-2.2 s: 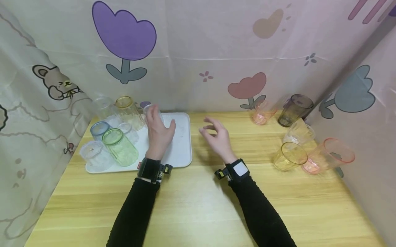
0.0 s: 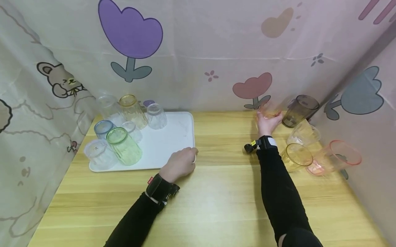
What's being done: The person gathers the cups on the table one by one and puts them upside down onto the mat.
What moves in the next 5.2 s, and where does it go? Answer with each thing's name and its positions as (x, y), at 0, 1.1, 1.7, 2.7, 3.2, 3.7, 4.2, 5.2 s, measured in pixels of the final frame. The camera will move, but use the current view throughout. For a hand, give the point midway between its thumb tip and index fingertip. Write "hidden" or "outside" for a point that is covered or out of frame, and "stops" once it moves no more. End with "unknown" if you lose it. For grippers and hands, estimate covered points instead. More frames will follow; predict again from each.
small pink cup: (270, 111) (241, 111) (204, 119) (185, 126) (171, 117) (162, 115) (157, 118) (154, 128)
left hand: (196, 161) (200, 147) (193, 130) (188, 128) (174, 114) (162, 111) (158, 116) (154, 124)
right hand: (275, 111) (252, 108) (213, 114) (200, 125) (199, 132) (196, 145) (195, 152) (195, 151)

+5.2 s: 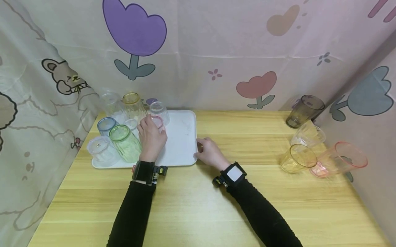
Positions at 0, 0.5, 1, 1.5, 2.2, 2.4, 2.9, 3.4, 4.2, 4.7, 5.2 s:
small pink cup: (157, 126) (156, 126) (155, 125) (145, 131) stops
short amber cup: (298, 158) (298, 158) (298, 158) (298, 158) (298, 158) (298, 158) (298, 158) (296, 159) (282, 150) (254, 131) (223, 120)
left hand: (156, 123) (155, 122) (157, 119) (176, 119) (200, 146) (200, 150) (199, 150) (199, 149) (199, 149) (200, 137) (202, 125)
right hand: (197, 150) (197, 150) (201, 137) (236, 117) (295, 128) (308, 136) (317, 153) (311, 158) (296, 149) (273, 129) (239, 115)

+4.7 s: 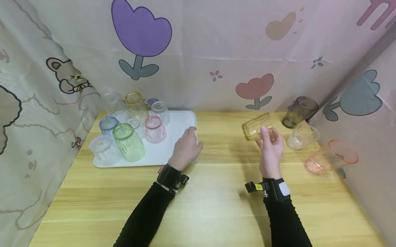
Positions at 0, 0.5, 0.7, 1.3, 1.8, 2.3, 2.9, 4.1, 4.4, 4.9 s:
short amber cup: (258, 127) (231, 116) (217, 118) (203, 121) (192, 117) (175, 115) (167, 125) (160, 145) stops
left hand: (201, 136) (205, 123) (207, 126) (204, 126) (192, 121) (176, 115) (170, 120) (160, 140) (159, 142) (159, 143)
right hand: (272, 128) (240, 114) (227, 115) (210, 119) (215, 117) (205, 135) (199, 149) (199, 154) stops

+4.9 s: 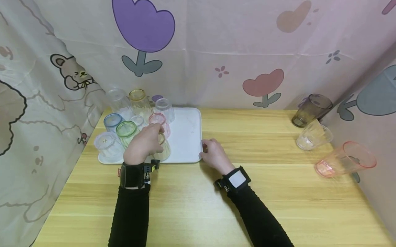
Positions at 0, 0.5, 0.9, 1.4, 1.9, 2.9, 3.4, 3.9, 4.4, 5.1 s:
clear faceted cup: (314, 135) (314, 135) (314, 135) (314, 135) (314, 135) (314, 135) (314, 135) (318, 133) (317, 133) (291, 119)
left hand: (162, 142) (162, 143) (165, 139) (179, 118) (200, 127) (207, 151) stops
right hand: (203, 153) (203, 153) (203, 151) (215, 128) (257, 115) (322, 127) (327, 134) (326, 138) (323, 136) (300, 117)

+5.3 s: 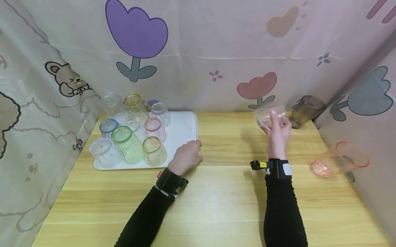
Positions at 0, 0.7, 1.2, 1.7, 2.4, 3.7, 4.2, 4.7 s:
clear faceted cup: (270, 115) (229, 119) (208, 126) (205, 127) (197, 113) (184, 117) stops
left hand: (203, 154) (207, 128) (209, 129) (206, 128) (199, 111) (186, 107) stops
right hand: (282, 113) (238, 113) (218, 120) (214, 123) (205, 140) (198, 154) stops

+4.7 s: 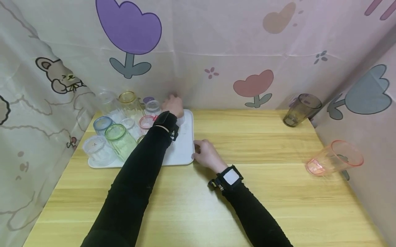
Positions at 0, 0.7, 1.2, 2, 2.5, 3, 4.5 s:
tall smoky gray cup: (302, 110) (302, 110) (302, 110) (302, 110) (302, 110) (300, 109) (256, 103)
left hand: (182, 106) (190, 105) (196, 134) (195, 153) (195, 151) (195, 150) (199, 130)
right hand: (193, 153) (201, 138) (229, 114) (306, 112) (314, 111) (310, 107) (271, 97)

